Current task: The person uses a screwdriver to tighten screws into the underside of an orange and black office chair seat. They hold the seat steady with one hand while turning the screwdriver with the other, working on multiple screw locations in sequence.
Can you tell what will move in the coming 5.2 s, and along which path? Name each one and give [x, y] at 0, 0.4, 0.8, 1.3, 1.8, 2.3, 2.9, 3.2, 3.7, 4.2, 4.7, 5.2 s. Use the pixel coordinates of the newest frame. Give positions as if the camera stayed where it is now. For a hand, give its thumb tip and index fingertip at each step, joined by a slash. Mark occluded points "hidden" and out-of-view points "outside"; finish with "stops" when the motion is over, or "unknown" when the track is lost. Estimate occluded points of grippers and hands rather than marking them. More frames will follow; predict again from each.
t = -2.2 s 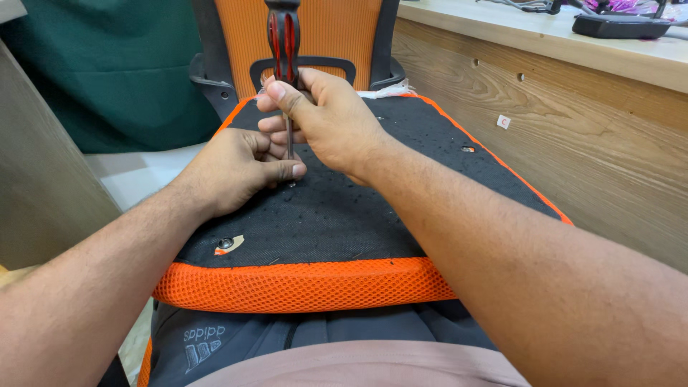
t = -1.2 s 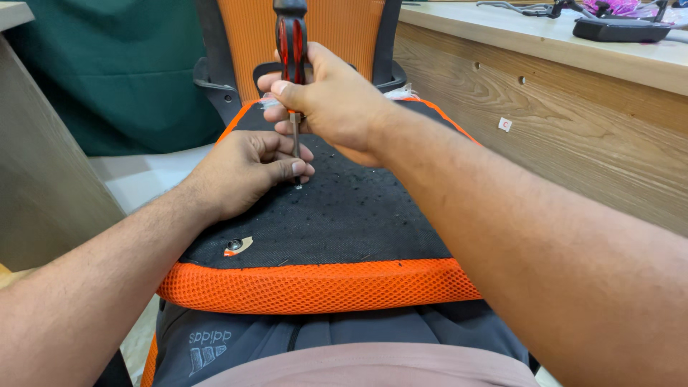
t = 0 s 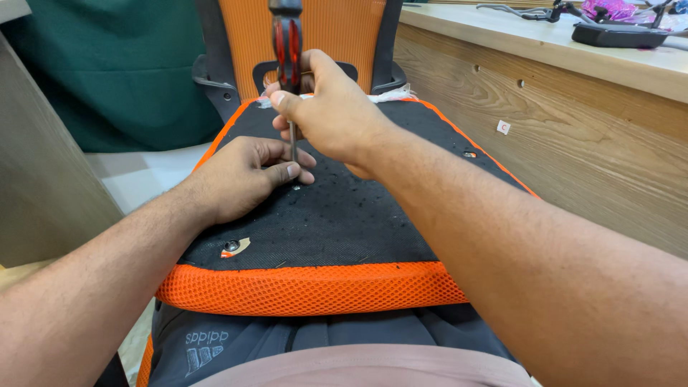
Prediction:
red and black screwdriver: [290, 82] [305, 78] [298, 81] [291, 74] [294, 79] [297, 81] [294, 81] [307, 65] [388, 85] [365, 117] [366, 129] [349, 125]
black screw: [296, 181] [297, 180] [297, 179] hidden hidden hidden hidden hidden [308, 96] [281, 109] [254, 122] [228, 135]
left hand: [298, 170]/[308, 167] [297, 169]/[310, 165] [294, 169]/[308, 166] [299, 173]/[302, 174] [301, 172]/[309, 168] [302, 172]/[307, 169] [300, 178]/[302, 172] [303, 179]/[298, 173] [290, 156]/[294, 139] [302, 122]/[305, 92] [281, 131]/[291, 129] [226, 136]/[232, 130]
right hand: [273, 94]/[280, 79] [286, 100]/[303, 76] [286, 94]/[279, 76] [291, 95]/[270, 72] [278, 101]/[291, 78] [280, 97]/[293, 76] [280, 85]/[276, 79] [267, 31]/[285, 74] [407, 22]/[393, 51] [380, 71]/[365, 95] [377, 89]/[365, 110] [356, 86]/[345, 104]

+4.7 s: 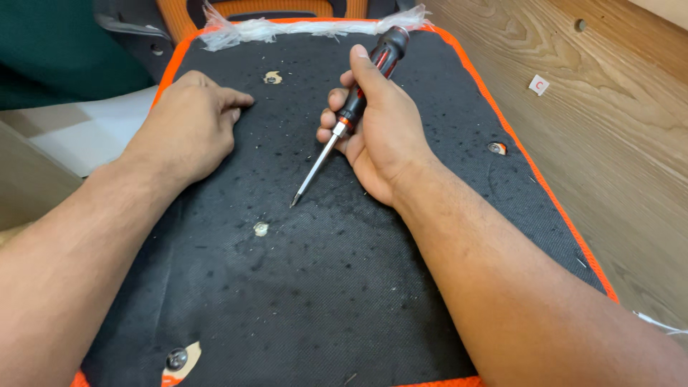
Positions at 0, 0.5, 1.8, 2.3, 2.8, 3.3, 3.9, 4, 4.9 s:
red and black screwdriver: [350, 112] [325, 108] [258, 40] [189, 31] [182, 13] [147, 29] [119, 31] [118, 26] [107, 27]
orange and black chair seat: [333, 210] [333, 210] [323, 192] [323, 197] [325, 195] [327, 194] stops
black screw: [186, 123] [152, 144] [166, 130] [160, 134] [161, 132] [163, 130] [160, 129] [160, 130] [162, 134]
left hand: [235, 111]/[248, 102] [148, 147]/[158, 133] [174, 146]/[172, 153] [173, 139]/[166, 135] [166, 137]/[170, 141] [161, 138]/[165, 143] [167, 136]/[152, 140] [163, 135]/[156, 139] [173, 138]/[156, 139]
right hand: [362, 50]/[347, 81] [330, 49]/[317, 76] outside [167, 47]/outside [168, 54]/[163, 49] [142, 69]/[140, 63] [121, 77]/[138, 77] [114, 69]/[113, 60] [114, 72]/[109, 61]

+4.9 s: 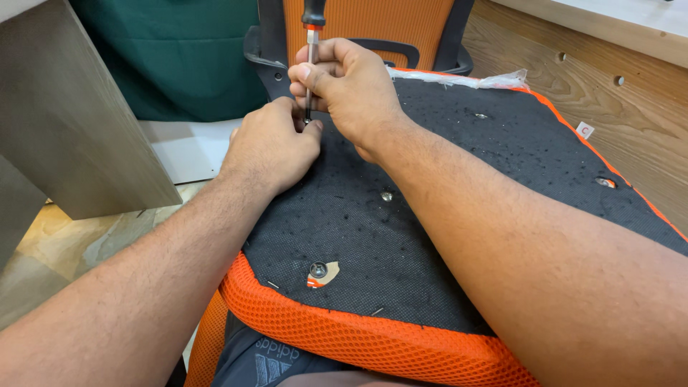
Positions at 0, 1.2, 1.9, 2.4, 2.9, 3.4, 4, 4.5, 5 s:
left hand: [317, 126]/[298, 128] [312, 144]/[298, 134] [317, 138]/[304, 143] [320, 141]/[304, 142] [323, 145]/[297, 128] stops
right hand: [304, 65]/[300, 59] [307, 79]/[305, 71] [302, 81]/[307, 75] [305, 74]/[306, 68] [300, 77]/[299, 69] [314, 71]/[310, 65] [305, 75]/[308, 72] stops

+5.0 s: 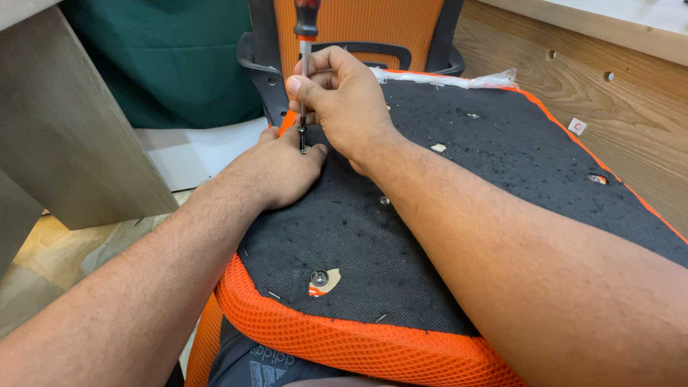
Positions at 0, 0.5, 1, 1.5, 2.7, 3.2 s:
red and black screwdriver: [305, 45] [302, 46] [304, 46] [304, 47] [319, 47] [303, 49]
right hand: [295, 82]/[299, 75] [290, 82]/[290, 75] [288, 81]/[290, 76] [292, 82]/[297, 78] [293, 77]/[291, 61] [295, 78]/[284, 67]

